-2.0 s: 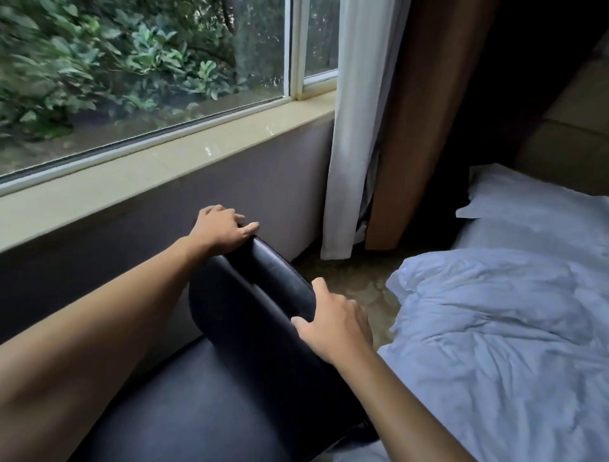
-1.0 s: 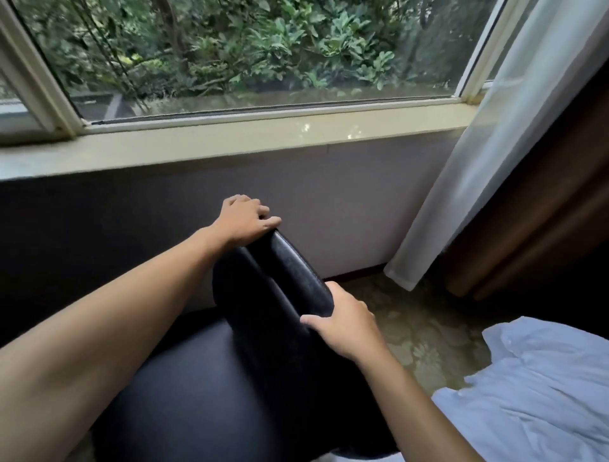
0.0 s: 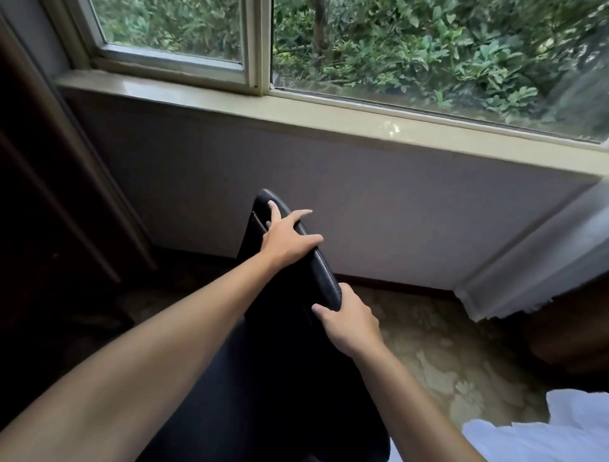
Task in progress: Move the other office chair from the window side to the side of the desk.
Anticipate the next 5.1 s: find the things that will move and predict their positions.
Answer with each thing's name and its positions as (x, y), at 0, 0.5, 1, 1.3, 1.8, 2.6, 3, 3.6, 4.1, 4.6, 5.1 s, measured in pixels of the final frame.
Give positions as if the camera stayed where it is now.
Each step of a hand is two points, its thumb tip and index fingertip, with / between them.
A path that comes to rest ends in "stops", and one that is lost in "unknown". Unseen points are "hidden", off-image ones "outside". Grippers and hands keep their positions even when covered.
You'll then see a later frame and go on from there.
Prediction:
black office chair: (276, 348) (164, 408) (106, 427) (127, 399) (174, 381) (218, 387) (201, 362) (150, 343) (124, 344) (104, 319) (106, 323)
left hand: (317, 238)/(312, 211) (223, 282)/(234, 253) (195, 306)/(162, 255) (192, 310)/(173, 274) (196, 295)/(171, 316) (252, 376)/(218, 428) (213, 378)/(185, 428) (127, 335)/(92, 388) (93, 370)/(33, 399) (72, 358)/(24, 381) (54, 391)/(13, 411)
right hand: (315, 300)/(326, 293) (196, 356)/(202, 337) (162, 261)/(151, 242) (138, 259)/(139, 259) (152, 283)/(147, 278) (216, 337)/(213, 341) (209, 334)/(201, 345) (146, 317)/(128, 309) (117, 310)/(105, 292) (101, 264)/(92, 249) (120, 274)/(101, 266)

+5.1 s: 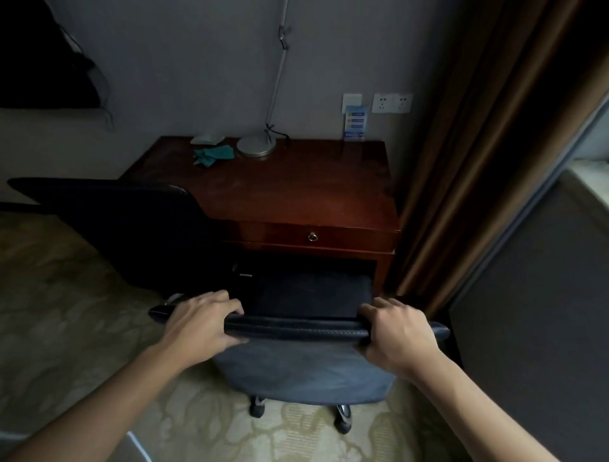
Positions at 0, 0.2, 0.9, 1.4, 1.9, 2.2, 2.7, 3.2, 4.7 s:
black office chair: (304, 351) (302, 329) (306, 345) (307, 385) (305, 344) (308, 310) (301, 280) (299, 280) (271, 243)
left hand: (250, 339)/(240, 320) (253, 317)/(244, 301) (267, 338)/(256, 315) (252, 369)/(240, 351) (254, 323)/(245, 306) (268, 288)/(256, 269) (266, 253)/(258, 236) (263, 277)/(256, 258) (257, 223)/(251, 205)
right hand: (354, 342)/(359, 319) (350, 312)/(352, 293) (370, 326)/(369, 306) (368, 371)/(370, 351) (362, 324)/(364, 311) (363, 283)/(364, 273) (353, 254)/(356, 243) (354, 263)/(356, 254) (336, 222)/(344, 220)

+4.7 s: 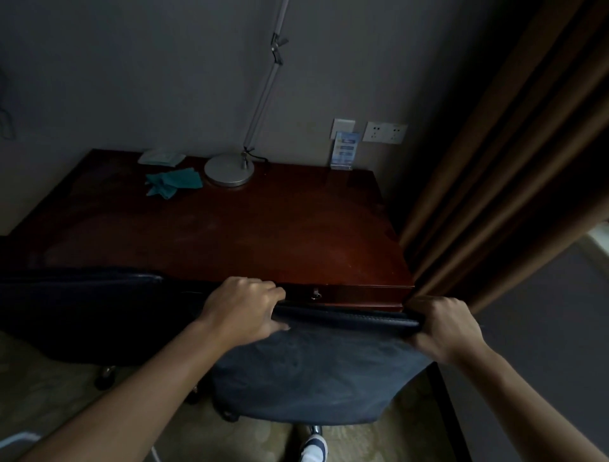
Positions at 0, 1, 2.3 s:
black office chair: (314, 367) (326, 309) (368, 339)
left hand: (288, 333)/(276, 302) (305, 288)/(292, 267) (310, 308)/(297, 278)
right hand: (406, 335)/(409, 324) (403, 276)/(403, 263) (413, 304)/(416, 284)

